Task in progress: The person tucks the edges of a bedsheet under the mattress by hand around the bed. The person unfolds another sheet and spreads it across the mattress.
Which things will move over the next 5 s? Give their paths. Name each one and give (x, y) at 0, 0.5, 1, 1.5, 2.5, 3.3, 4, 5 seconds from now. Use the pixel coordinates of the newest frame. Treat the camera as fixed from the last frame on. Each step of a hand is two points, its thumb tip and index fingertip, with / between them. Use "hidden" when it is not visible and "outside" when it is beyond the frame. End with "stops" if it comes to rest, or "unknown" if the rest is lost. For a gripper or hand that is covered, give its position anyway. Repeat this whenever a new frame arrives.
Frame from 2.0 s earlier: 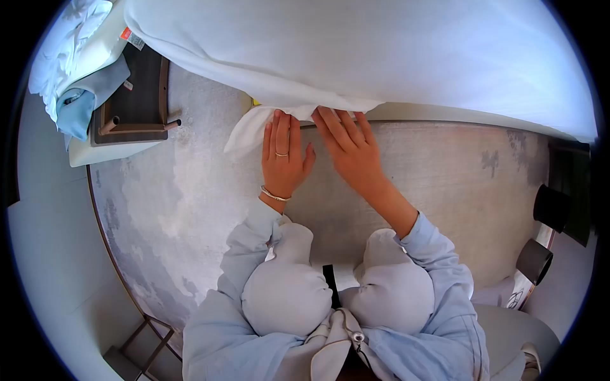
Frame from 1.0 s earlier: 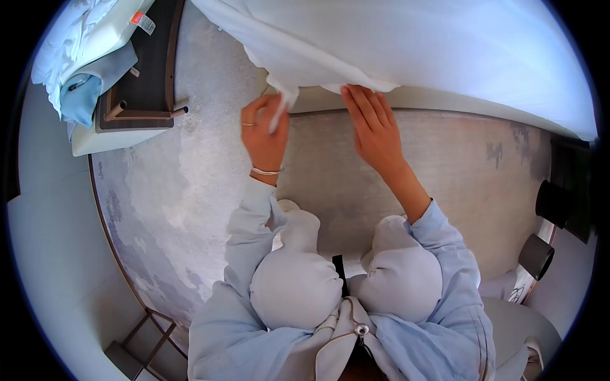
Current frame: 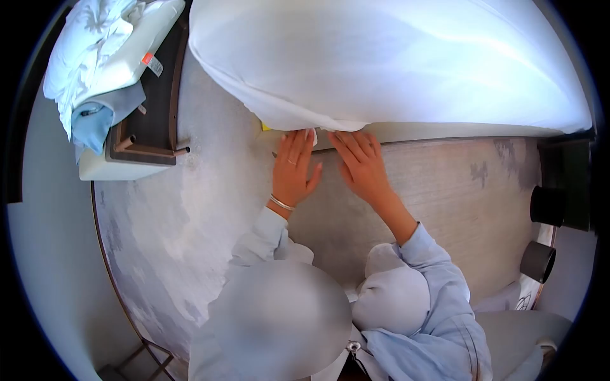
white bedsheet: (372, 62) (356, 68) (384, 54) outside stops
left hand: (319, 161)/(312, 133) (340, 142)/(338, 120) (324, 152)/(330, 128) (260, 150)/(257, 129) (212, 108)/(205, 74) (384, 28)/outside unknown
right hand: (349, 158)/(336, 133) (343, 139)/(340, 122) (353, 148)/(342, 124) (344, 186)/(319, 169) (418, 103)/(391, 89) outside unknown

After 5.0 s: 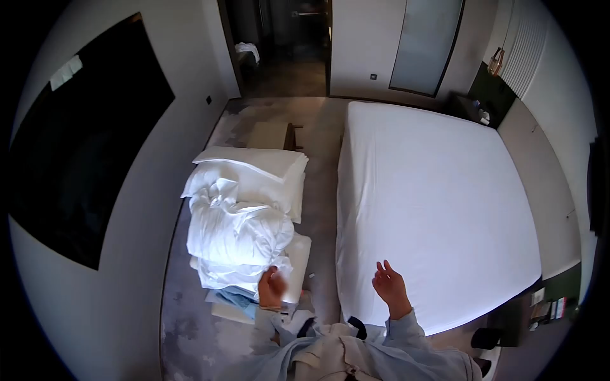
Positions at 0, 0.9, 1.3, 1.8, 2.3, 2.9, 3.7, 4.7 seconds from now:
white bedsheet: (434, 205) (434, 205) (434, 205) (434, 205) (434, 205) (434, 205) (434, 205) (363, 132)
left hand: (270, 269)/(274, 270) (318, 103)/(322, 103) (305, 87)/(308, 87) (335, 53)/(337, 54) (348, 54)/(351, 56) (372, 77)/(372, 81) (339, 106)/(346, 111) (332, 140)/(337, 141)
right hand: (387, 270)/(385, 263) (378, 123)/(377, 121) (368, 97)/(369, 98) (378, 82)/(381, 83) (383, 71)/(385, 73) (337, 103)/(339, 106) (320, 128)/(321, 131) (343, 153)/(346, 156)

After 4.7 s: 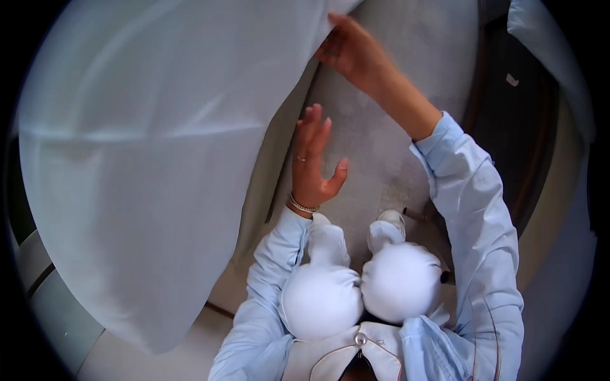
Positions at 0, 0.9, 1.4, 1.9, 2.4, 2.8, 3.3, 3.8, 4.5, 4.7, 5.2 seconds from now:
white bedsheet: (152, 124) (177, 96) (191, 76) (197, 64) (185, 67) (190, 54) (179, 48) (186, 55) (187, 62) (188, 66) (179, 65)
left hand: (343, 158)/(329, 118) (322, 101)/(313, 76) (328, 89)/(325, 86) (340, 84)/(334, 82) (338, 85)/(335, 74) (339, 83)/(334, 69) (328, 83)/(324, 63) (328, 81)/(328, 66) (333, 80)/(331, 66) (333, 81)/(332, 65) (344, 73)/(332, 55)
right hand: (334, 15)/(317, 20) (338, 68)/(317, 51) (353, 65)/(334, 53) (343, 63)/(325, 43) (362, 52)/(349, 30) (358, 39)/(341, 22) outside/(341, 4) outside (350, 34)/(353, 16) (351, 45)/(341, 27) (344, 59)/(324, 31)

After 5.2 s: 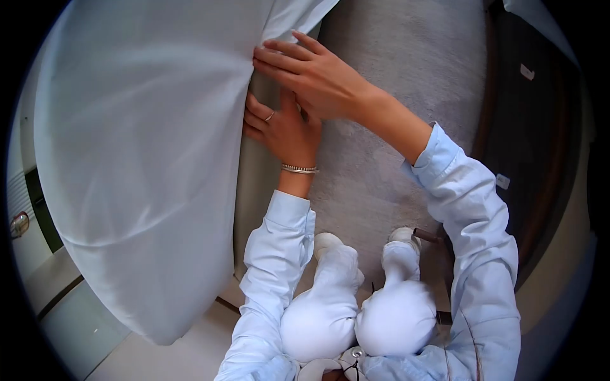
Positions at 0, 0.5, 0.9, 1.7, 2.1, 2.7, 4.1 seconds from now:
white bedsheet: (148, 124) (152, 120) (204, 112) (139, 153) (212, 25) stops
left hand: (304, 98)/(283, 82) (295, 114)/(284, 97) (317, 98)/(302, 84) (259, 137)/(262, 130) unknown
right hand: (298, 83)/(259, 62) (301, 92)/(269, 64) (304, 90)/(287, 70) (258, 105)/(240, 90) (273, 319)/(237, 278) unknown

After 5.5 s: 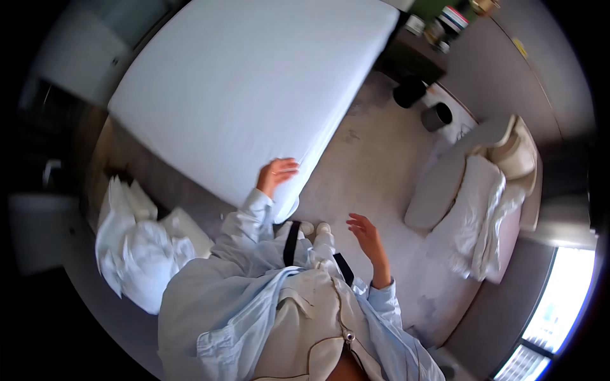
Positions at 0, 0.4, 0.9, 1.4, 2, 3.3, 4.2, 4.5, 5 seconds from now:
white bedsheet: (257, 90) (257, 90) (257, 90) (260, 196) (265, 197) (265, 200) (270, 201) (273, 205) (265, 198)
left hand: (278, 158)/(292, 160) (214, 268)/(223, 259) (217, 244)/(218, 238) (254, 221)/(253, 213) (253, 212)/(257, 207) (238, 201)/(239, 194) (239, 202)/(238, 196) (247, 207)/(246, 201) (233, 206)/(230, 198)
right hand: (353, 228)/(352, 216) (317, 234)/(308, 226) (244, 238)/(234, 224) (259, 225)/(253, 217) (262, 216)/(261, 208) (248, 208)/(245, 202) (244, 205)/(242, 198) (255, 212)/(255, 204) (250, 220)/(248, 212)

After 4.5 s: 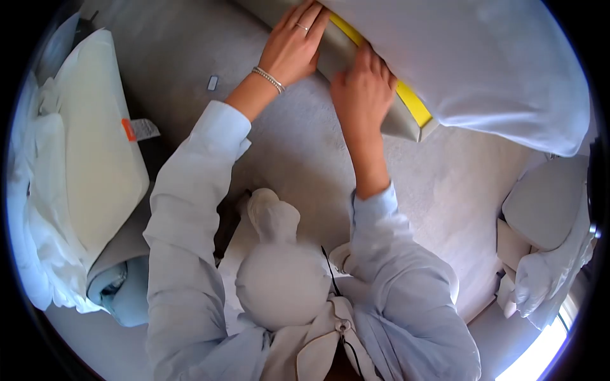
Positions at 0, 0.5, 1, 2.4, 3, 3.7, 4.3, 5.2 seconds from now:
white bedsheet: (481, 62) (461, 19) outside outside outside hidden outside outside
left hand: (318, 40)/(337, 5) (264, 25)/outside outside outside outside outside unknown
right hand: (345, 67)/(363, 36) (321, 83)/(326, 50) (272, 5)/outside (262, 5)/outside outside (319, 57)/(306, 20) (479, 95)/outside unknown

